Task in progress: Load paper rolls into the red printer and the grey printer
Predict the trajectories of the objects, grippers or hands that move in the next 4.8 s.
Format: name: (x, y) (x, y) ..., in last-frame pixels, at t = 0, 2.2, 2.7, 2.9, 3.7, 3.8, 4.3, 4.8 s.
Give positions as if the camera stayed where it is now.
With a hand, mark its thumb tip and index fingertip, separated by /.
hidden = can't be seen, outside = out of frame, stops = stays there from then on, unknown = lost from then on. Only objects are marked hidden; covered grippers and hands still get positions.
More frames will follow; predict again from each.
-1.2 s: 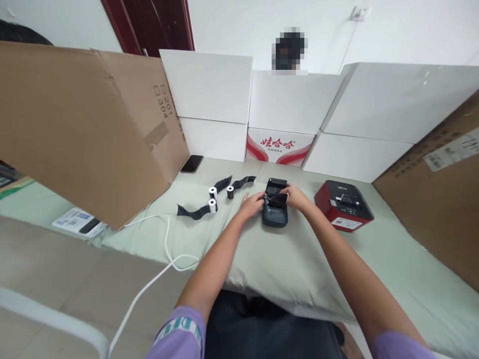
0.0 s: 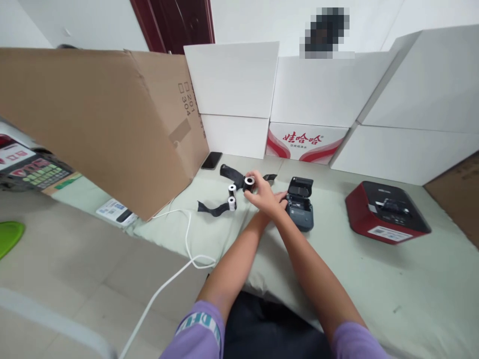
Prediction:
black paper roll: hidden (294, 172) (298, 197) (299, 198) (297, 200) (298, 201) (300, 203) hidden
black paper roll: (249, 183) (246, 201) stops
right hand: (248, 192)/(245, 180) (299, 173)/(298, 168) (303, 201)/(308, 194) (304, 203)/(308, 194) (298, 198)/(294, 198) (301, 194)/(297, 195) (318, 193)/(318, 181) (311, 204)/(307, 198)

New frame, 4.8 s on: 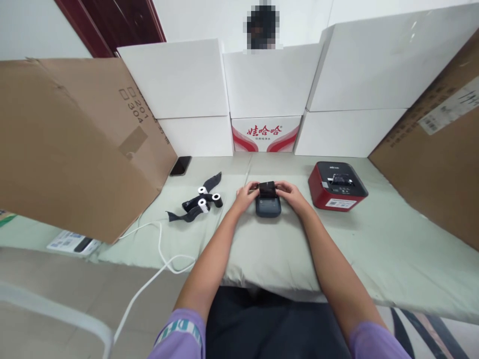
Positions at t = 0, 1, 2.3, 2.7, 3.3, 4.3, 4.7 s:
grey portable printer: (268, 202) (268, 200) (298, 182) stops
red printer with black lid: (337, 186) (337, 186) (339, 187) (339, 188) (267, 197) (263, 199) (263, 198)
right hand: (275, 191)/(272, 186) (255, 212)/(283, 190) (345, 191)/(369, 186) (332, 202)/(356, 190) (261, 215)/(283, 195) (283, 181)/(277, 177) (283, 182)/(277, 177)

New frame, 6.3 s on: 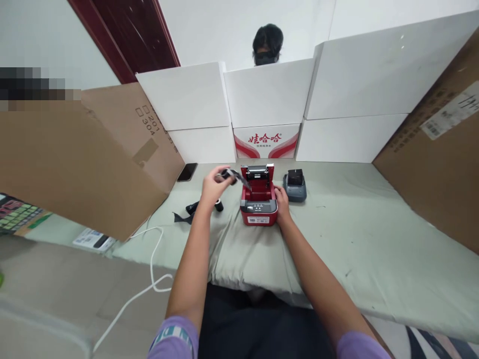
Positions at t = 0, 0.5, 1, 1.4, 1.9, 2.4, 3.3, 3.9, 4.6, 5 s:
white paper roll with black tail: hidden hidden (204, 192) (212, 176) (234, 173) (237, 171) (250, 171) (260, 191) stops
black paper roll: (225, 176) (223, 190) stops
left hand: (235, 178)/(232, 170) (230, 190)/(221, 188) (206, 192)/(207, 189) (204, 171)/(205, 170) (239, 156)/(243, 151) (244, 155)/(250, 152) (253, 185)/(257, 166) (260, 192)/(268, 188) (256, 196)/(267, 188) (261, 200)/(266, 188)

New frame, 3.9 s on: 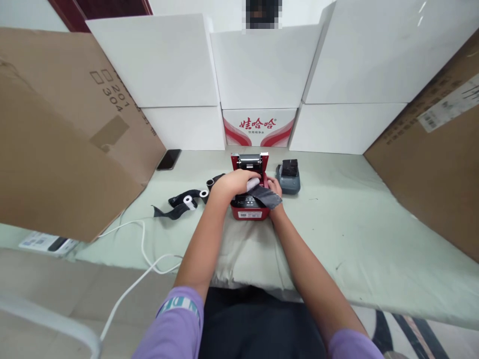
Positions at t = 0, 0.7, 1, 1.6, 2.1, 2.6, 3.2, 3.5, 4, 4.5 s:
white paper roll with black tail: (253, 183) (254, 183) (255, 184) (253, 182) (257, 180) (254, 183) (253, 186) (252, 189) (250, 193) (250, 184)
left hand: (252, 184)/(261, 180) (248, 189)/(260, 180) (253, 194)/(259, 180) (254, 184)/(258, 178) (253, 181)/(255, 179) (252, 182)/(256, 181) (249, 186)/(251, 187) (249, 189)/(250, 190) (245, 195)/(249, 192) (245, 180)/(248, 185)
right hand: (268, 180)/(264, 178) (267, 181)/(267, 177) (269, 179)/(265, 182) (264, 179)/(265, 179) (269, 180)/(266, 178) (268, 180)/(265, 179) (268, 180)/(265, 178) (268, 180)/(265, 178) (268, 179)/(265, 174) (273, 167)/(263, 166)

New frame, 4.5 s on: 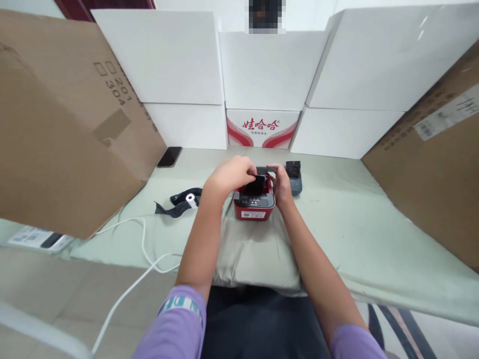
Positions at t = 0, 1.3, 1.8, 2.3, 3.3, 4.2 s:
grey portable printer: (294, 181) (294, 181) (294, 181) (294, 181) (281, 181) (261, 197)
red printer with black lid: (254, 196) (278, 204) (341, 184) (329, 182) stops
left hand: (251, 180)/(253, 184) (277, 237)/(259, 178) (339, 207)/(325, 160) (319, 195)/(314, 170) (254, 186)/(257, 180) (251, 189)/(255, 183)
right hand: (278, 167)/(268, 167) (295, 209)/(297, 190) (367, 179)/(357, 178) unknown

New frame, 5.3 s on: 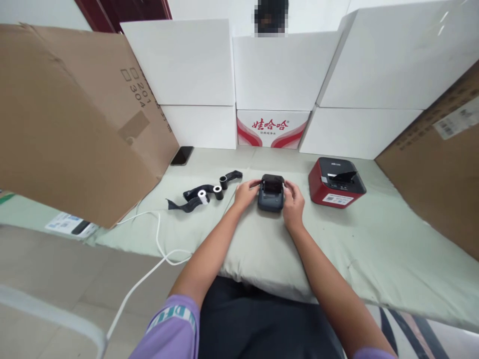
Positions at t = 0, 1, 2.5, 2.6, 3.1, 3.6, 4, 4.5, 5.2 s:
white paper roll with black tail: (203, 196) (203, 196) (203, 196) (203, 196) (201, 198) (261, 190) (275, 183) (268, 186) (271, 187)
black paper roll: hidden (271, 183) (207, 166) (210, 172) stops
right hand: (287, 188)/(285, 181) (273, 188)/(273, 184) (206, 169)/(206, 163) (207, 174)/(208, 169) (201, 199)/(201, 194) (262, 192)/(262, 182) (274, 184)/(276, 175) (273, 185)/(267, 181) (282, 180)/(286, 178)

